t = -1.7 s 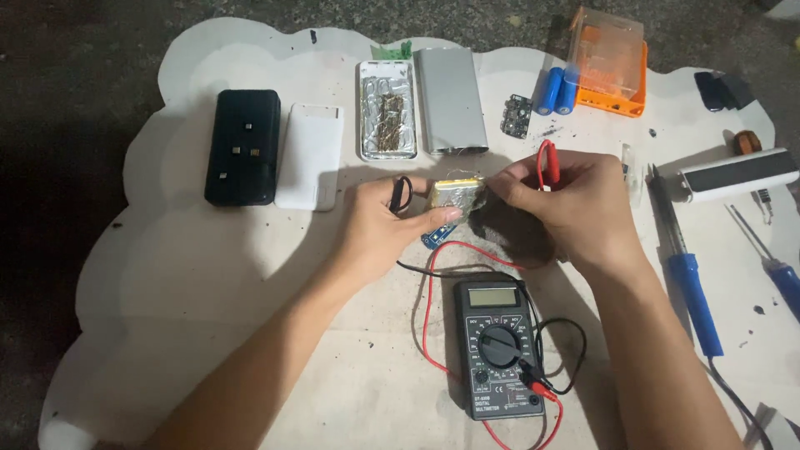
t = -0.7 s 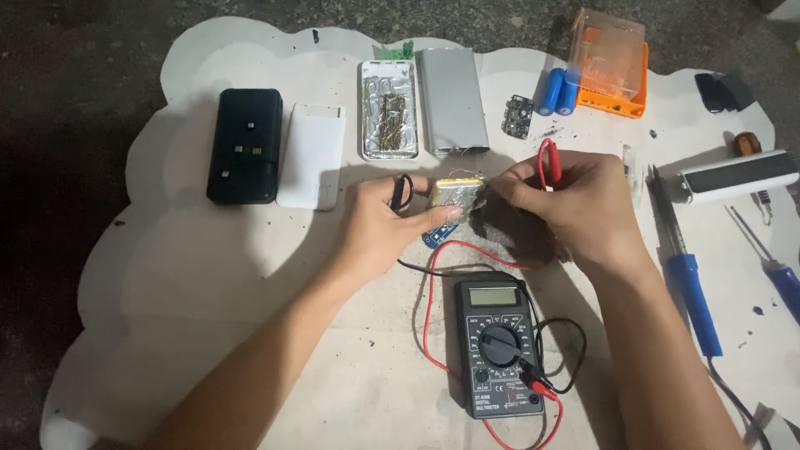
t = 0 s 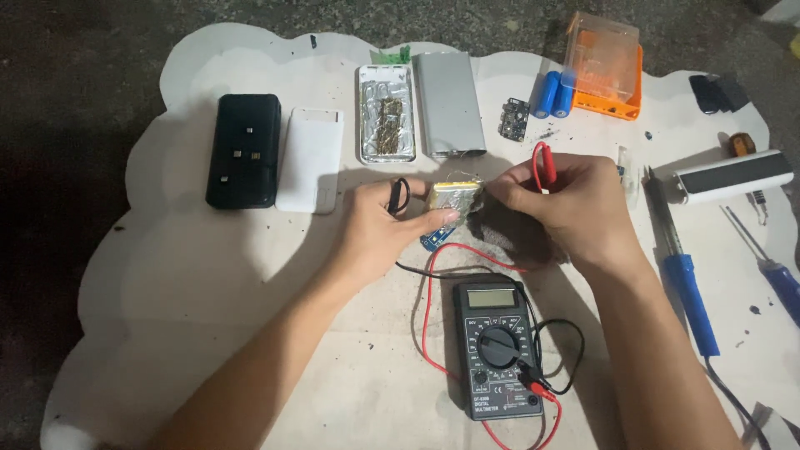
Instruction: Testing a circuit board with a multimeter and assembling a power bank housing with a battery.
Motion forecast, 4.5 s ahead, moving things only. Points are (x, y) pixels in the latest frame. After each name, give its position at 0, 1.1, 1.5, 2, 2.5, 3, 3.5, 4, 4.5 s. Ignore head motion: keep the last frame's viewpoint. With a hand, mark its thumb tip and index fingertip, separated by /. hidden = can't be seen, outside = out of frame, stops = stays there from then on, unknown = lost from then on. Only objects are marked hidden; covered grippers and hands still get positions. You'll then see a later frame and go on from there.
right hand: (495, 184)/(506, 190) (494, 183)/(503, 188) (496, 183)/(508, 190) (493, 186)/(509, 192) (494, 186)/(503, 191) (494, 186)/(506, 193) (495, 187)/(512, 198) (508, 175)/(514, 175) (505, 185)/(502, 181)

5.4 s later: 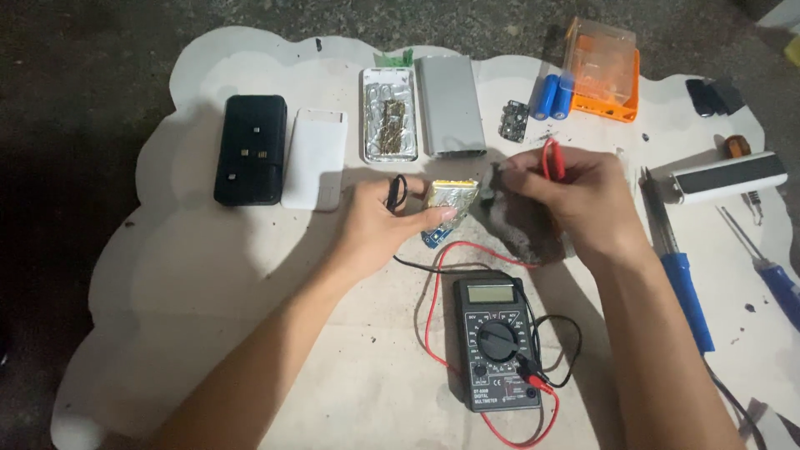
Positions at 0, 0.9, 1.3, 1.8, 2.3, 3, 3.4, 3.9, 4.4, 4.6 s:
silver pouch battery: (451, 199) (447, 198) (446, 196) (451, 192) (448, 192) (445, 181) stops
red multimeter probe: (558, 162) (540, 174) (536, 173) (564, 157) (574, 160) (550, 170) stops
gray cloth: (518, 220) (494, 226) (492, 228) (504, 211) (512, 211) (495, 221) stops
left hand: (458, 212)/(445, 198) (452, 213)/(436, 199) (461, 212)/(443, 195) (452, 205)/(433, 190) (449, 205)/(428, 189) (441, 199)/(426, 185) stops
right hand: (499, 181)/(509, 170) (486, 197)/(479, 196) (469, 197)/(476, 181) (494, 173)/(497, 161) (507, 169)/(515, 155) (485, 191)/(490, 180) (480, 191)/(486, 182) stops

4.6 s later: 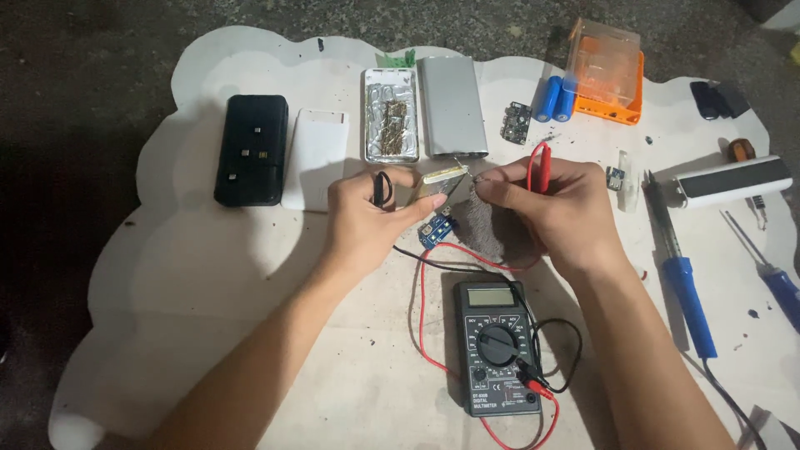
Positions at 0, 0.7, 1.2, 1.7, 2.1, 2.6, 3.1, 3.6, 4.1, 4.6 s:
silver pouch battery: (441, 184) (435, 188) (437, 186) (422, 188) (419, 189) (406, 176) (438, 168) stops
black multimeter probe: (379, 190) (384, 199) (385, 192) (373, 189) (364, 187) (352, 182) (387, 192) (383, 191) stops
red multimeter probe: (544, 170) (541, 170) (554, 165) (547, 175) (545, 181) (586, 164) (562, 176) stops
gray cloth: (491, 226) (491, 228) (506, 224) (506, 228) (504, 229) (519, 219) (490, 227) stops
left hand: (435, 201)/(416, 186) (439, 196)/(421, 187) (435, 199)/(423, 187) (443, 195)/(425, 179) (448, 199)/(430, 183) (427, 183)/(418, 169) (432, 182)/(431, 170) (431, 180)/(427, 170) (430, 177)/(431, 159) (429, 178)/(429, 154)
right hand: (472, 191)/(481, 181) (473, 193)/(484, 186) (487, 180)/(497, 173) (484, 185)/(491, 171) (486, 191)/(490, 182) (516, 169)/(524, 170) (490, 184)/(500, 184) stops

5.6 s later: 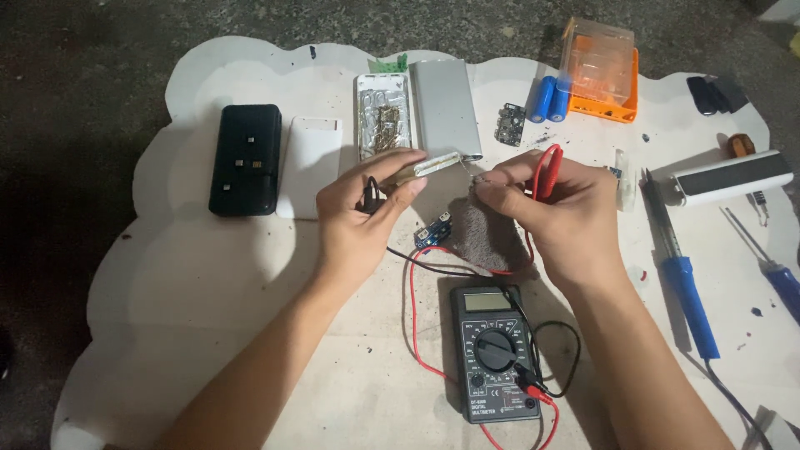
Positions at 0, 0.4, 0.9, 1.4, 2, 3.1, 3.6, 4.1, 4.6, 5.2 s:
silver pouch battery: (429, 169) (427, 166) (426, 165) (425, 165) (426, 167) (425, 168) (425, 169) (418, 172) (434, 183) (440, 195)
black multimeter probe: (369, 198) (367, 196) (365, 195) (364, 195) (364, 196) (363, 195) (363, 196) (363, 187) (389, 198) (383, 200)
red multimeter probe: (550, 174) (558, 170) (564, 167) (556, 168) (553, 170) (551, 169) (554, 169) (578, 151) (621, 141) (649, 131)
gray cloth: (485, 231) (487, 229) (490, 228) (486, 230) (486, 232) (487, 231) (486, 232) (517, 225) (522, 230) (566, 210)
left hand: (419, 180)/(419, 155) (417, 180)/(415, 154) (415, 179)/(412, 154) (415, 178)/(413, 155) (416, 179)/(412, 156) (417, 180)/(412, 158) (417, 181)/(413, 158) (407, 172)/(401, 199) (416, 189)/(424, 171) (422, 201)/(417, 186)
right hand: (483, 189)/(491, 187) (488, 184)/(497, 181) (492, 186)/(502, 179) (489, 188)/(497, 182) (486, 189)/(494, 184) (484, 188)/(493, 184) (487, 186)/(496, 180) (537, 165)/(543, 176) (582, 145)/(608, 175) (605, 128)/(606, 121)

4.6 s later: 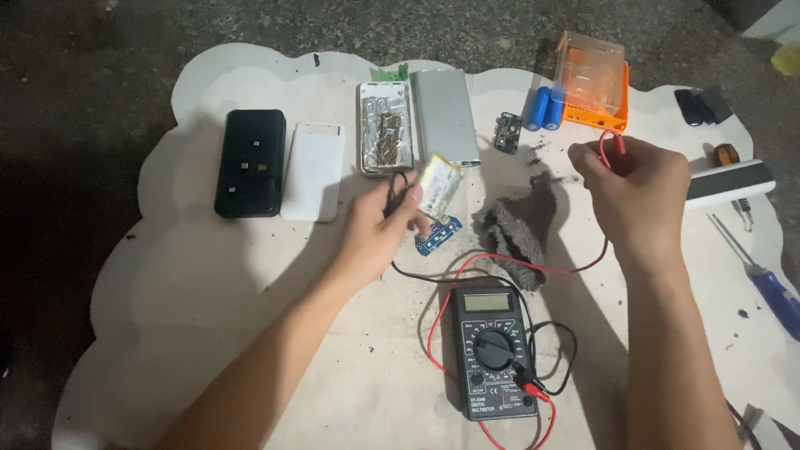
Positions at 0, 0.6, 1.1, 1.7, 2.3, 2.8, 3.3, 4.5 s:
black multimeter probe: (391, 200) (385, 203) (389, 222) (417, 234) (410, 230) (406, 231) (403, 231) (407, 238)
red multimeter probe: (619, 146) (645, 138) (495, 198) (556, 185) (524, 188) (522, 187) (523, 186) (503, 193)
gray cloth: (521, 233) (565, 213) (589, 201) stops
left hand: (419, 192)/(426, 174) (423, 203)/(419, 189) (381, 155)/(418, 175) (439, 208)/(423, 184) (422, 186)/(420, 195) (420, 185)/(413, 202) (421, 187)/(410, 209) (421, 189)/(413, 212)
right hand: (580, 151)/(605, 180) (602, 134)/(602, 128) (487, 182)/(481, 215) (523, 185)/(539, 192) (509, 196)/(522, 210) stops

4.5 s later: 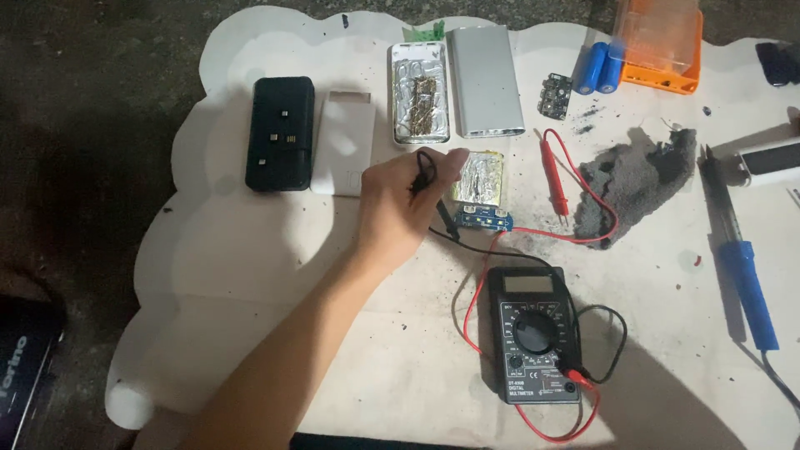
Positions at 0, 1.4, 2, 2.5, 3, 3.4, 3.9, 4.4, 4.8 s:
black multimeter probe: (441, 212) (402, 257) stops
blue circuit board: (484, 219) (486, 201) (527, 144) (472, 8) (478, 28) (479, 61) (467, 76) (473, 71) (459, 71)
white foil-lined power bank housing: (420, 93) (420, 93) (420, 66) (465, 123) (463, 129) (467, 145) (460, 150) stops
left hand: (458, 160)/(449, 185) (342, 261)/(295, 193) (455, 100)/(398, 52) (494, 149)/(467, 105) (476, 98)/(474, 104) (467, 108)/(453, 121) (451, 93)/(461, 132) (443, 91)/(438, 136) (466, 59)/(484, 96)

